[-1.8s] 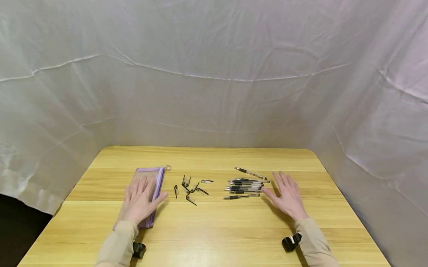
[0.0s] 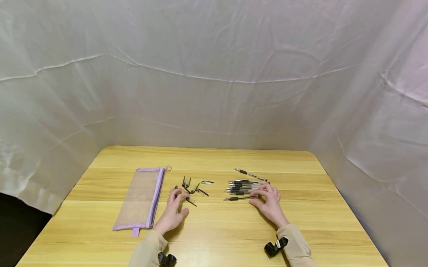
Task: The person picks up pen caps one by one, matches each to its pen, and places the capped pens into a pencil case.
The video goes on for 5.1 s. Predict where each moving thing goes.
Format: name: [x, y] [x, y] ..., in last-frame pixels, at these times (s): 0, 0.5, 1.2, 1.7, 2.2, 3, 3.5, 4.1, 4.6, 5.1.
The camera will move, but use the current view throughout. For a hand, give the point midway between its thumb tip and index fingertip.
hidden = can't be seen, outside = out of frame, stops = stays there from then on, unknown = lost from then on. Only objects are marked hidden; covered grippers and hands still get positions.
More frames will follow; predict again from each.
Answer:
clear pen with black grip: [242, 198] [242, 199] [244, 195] [244, 194] [243, 196] [242, 196] [243, 195] [240, 197] [229, 198] [228, 199]
clear pen cap with black clip: [191, 201] [191, 201] [191, 201] [191, 202] [191, 204] [182, 198] [182, 194] [189, 194] [205, 201] [207, 203]
left hand: [190, 203] [193, 203] [194, 202] [196, 202] [195, 205] [190, 196] [188, 191] [193, 193] [201, 201] [204, 203]
right hand: [251, 199] [250, 200] [252, 197] [252, 198] [252, 198] [252, 198] [252, 198] [250, 197] [240, 198] [239, 199]

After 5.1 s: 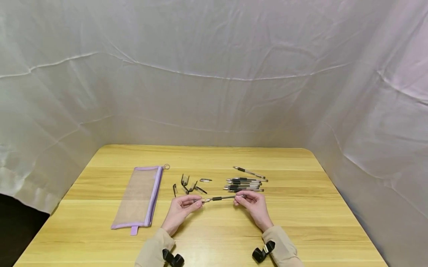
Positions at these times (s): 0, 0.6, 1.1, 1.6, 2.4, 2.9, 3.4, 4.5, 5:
clear pen with black grip: [227, 197] [226, 197] [226, 198] [227, 197] [224, 201] [222, 201] [223, 202] [222, 213] [222, 214]
clear pen cap with black clip: [205, 201] [206, 201] [207, 202] [206, 201] [205, 203] [203, 202] [204, 204] [203, 213] [203, 214]
left hand: [202, 201] [203, 201] [205, 202] [204, 200] [208, 204] [206, 203] [208, 205] [205, 214] [204, 215]
right hand: [237, 197] [237, 197] [237, 197] [238, 197] [236, 201] [234, 201] [235, 201] [238, 214] [238, 215]

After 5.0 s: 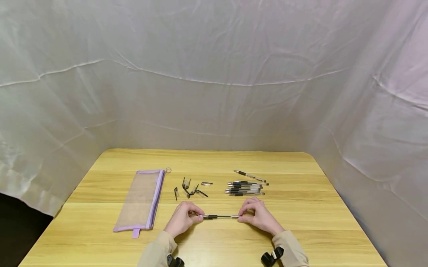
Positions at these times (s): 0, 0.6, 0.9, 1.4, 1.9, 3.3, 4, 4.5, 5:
left hand: [205, 217] [205, 215] [202, 212] [201, 211] [201, 211] [198, 209] [182, 194] [178, 189] [177, 192]
right hand: [239, 218] [242, 210] [253, 194] [255, 190] [255, 192] [254, 194] [251, 196] stops

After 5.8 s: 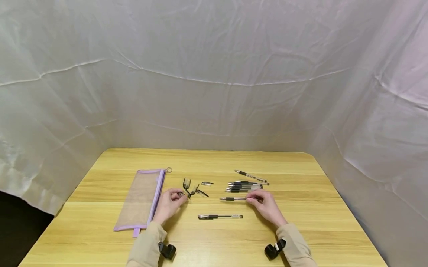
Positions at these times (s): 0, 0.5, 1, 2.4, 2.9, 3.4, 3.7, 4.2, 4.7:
clear pen with black grip: [239, 199] [235, 198] [232, 197] [231, 197] [230, 197] [227, 198] stops
clear pen cap with black clip: [182, 194] [192, 191] [205, 195] [209, 196] [210, 196] [209, 198] [208, 198] [208, 199] [205, 198]
left hand: [186, 195] [195, 192] [204, 196] [207, 197] [208, 197] [209, 198] [209, 199] [209, 199] [205, 196]
right hand: [247, 199] [244, 199] [242, 198] [241, 197] [240, 197] stops

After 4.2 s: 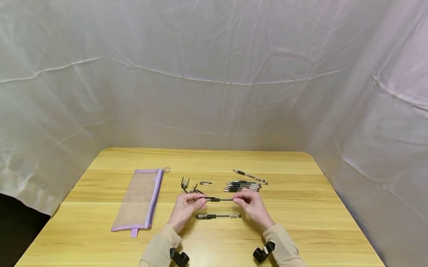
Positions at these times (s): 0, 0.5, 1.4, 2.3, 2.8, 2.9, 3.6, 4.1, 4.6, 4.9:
clear pen with black grip: [224, 200] [222, 197] [222, 209] stops
clear pen cap with black clip: [206, 199] [203, 198] [203, 209] stops
left hand: [207, 199] [204, 196] [204, 208] [203, 210] [202, 207] stops
right hand: [234, 199] [236, 199] [237, 210] [237, 211] [240, 202] [243, 198] [253, 191] [255, 189] [256, 192] [255, 195]

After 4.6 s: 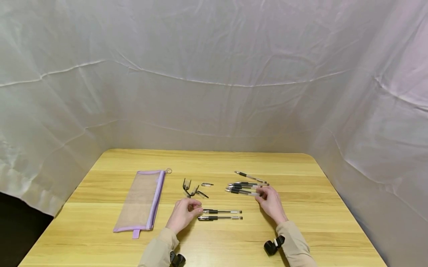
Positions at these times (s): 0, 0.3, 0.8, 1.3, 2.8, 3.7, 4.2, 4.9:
left hand: [204, 208] [204, 208] [203, 208] [203, 208] [200, 196] [203, 197] [203, 200] [199, 194]
right hand: [257, 194] [256, 196] [257, 196] [257, 196] [253, 198] [253, 198] [252, 199] [248, 199]

